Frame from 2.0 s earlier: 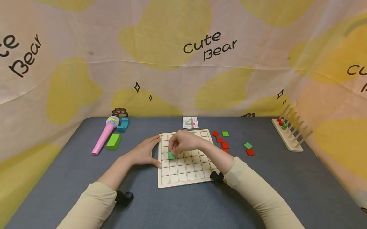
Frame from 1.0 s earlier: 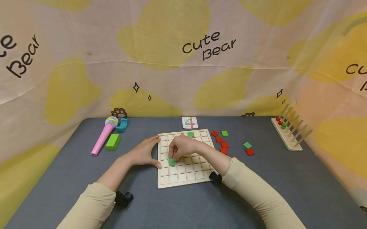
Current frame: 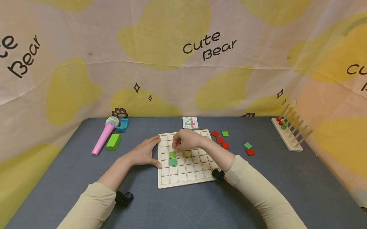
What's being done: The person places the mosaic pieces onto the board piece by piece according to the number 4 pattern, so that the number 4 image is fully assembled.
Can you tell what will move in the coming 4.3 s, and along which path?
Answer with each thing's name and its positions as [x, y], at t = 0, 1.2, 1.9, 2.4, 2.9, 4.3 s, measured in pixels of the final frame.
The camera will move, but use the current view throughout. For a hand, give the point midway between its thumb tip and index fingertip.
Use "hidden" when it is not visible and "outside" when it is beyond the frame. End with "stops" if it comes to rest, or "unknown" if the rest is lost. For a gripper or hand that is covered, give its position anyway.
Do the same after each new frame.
lime green square tile: [225, 134] [225, 134] [225, 134] [226, 133] [226, 131] [186, 146]
right hand: [174, 151] [224, 130] [224, 133] [225, 133] [224, 130] [183, 145]

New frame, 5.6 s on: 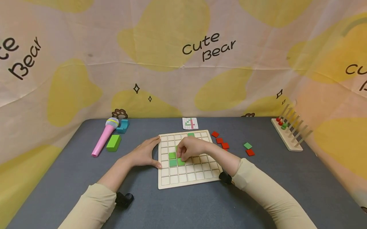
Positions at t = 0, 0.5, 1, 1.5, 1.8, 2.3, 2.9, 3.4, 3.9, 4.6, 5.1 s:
mint green square tile: [248, 146] [248, 146] [248, 146] [248, 146] [248, 146] [248, 146] [248, 146] [246, 144] [247, 140] [229, 137] [209, 143]
right hand: [179, 160] [179, 160] [179, 159] [199, 141] [221, 134] [241, 139] [248, 145] [246, 145] [246, 141] [227, 136] [206, 142]

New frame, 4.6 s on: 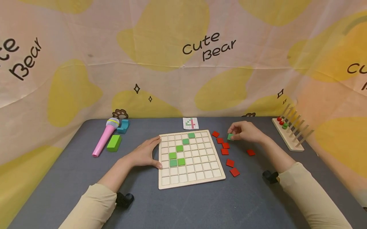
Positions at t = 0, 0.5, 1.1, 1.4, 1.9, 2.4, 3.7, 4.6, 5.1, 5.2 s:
mint green square tile: [230, 137] [210, 143] [193, 154] [191, 157] [190, 160] stops
right hand: [228, 136] [206, 142] [190, 152] [189, 155] [188, 158] [187, 159] [207, 132] [214, 133] stops

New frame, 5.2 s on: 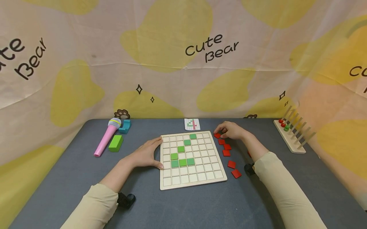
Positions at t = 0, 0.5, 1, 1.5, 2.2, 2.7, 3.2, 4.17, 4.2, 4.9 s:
red square tile: [217, 135] [219, 134] [211, 132] [199, 133] [194, 140] stops
right hand: [216, 135] [218, 133] [208, 131] [195, 131] [192, 139] [192, 140] [192, 140] [209, 133] [209, 133] [217, 141]

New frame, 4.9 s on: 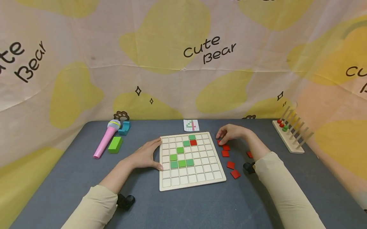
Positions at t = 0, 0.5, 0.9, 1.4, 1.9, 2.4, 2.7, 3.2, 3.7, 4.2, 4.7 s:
red square tile: [220, 142] [220, 142] [220, 141] [220, 139] [210, 136] [200, 138] [196, 140] [195, 146] stops
right hand: [216, 141] [217, 143] [217, 142] [218, 138] [208, 135] [198, 137] [194, 139] [193, 143] [192, 146] [192, 146] [196, 141]

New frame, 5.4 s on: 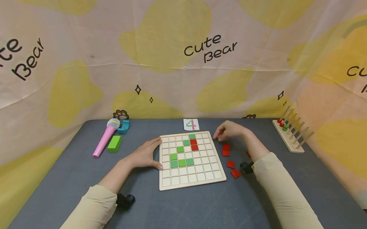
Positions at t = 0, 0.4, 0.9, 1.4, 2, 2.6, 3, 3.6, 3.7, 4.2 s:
red square tile: [227, 147] [227, 147] [227, 147] [225, 146] [224, 142] [212, 140] [203, 145] [196, 152] stops
right hand: [215, 140] [224, 144] [225, 148] [224, 148] [222, 141] [210, 139] [200, 143] [195, 150] stops

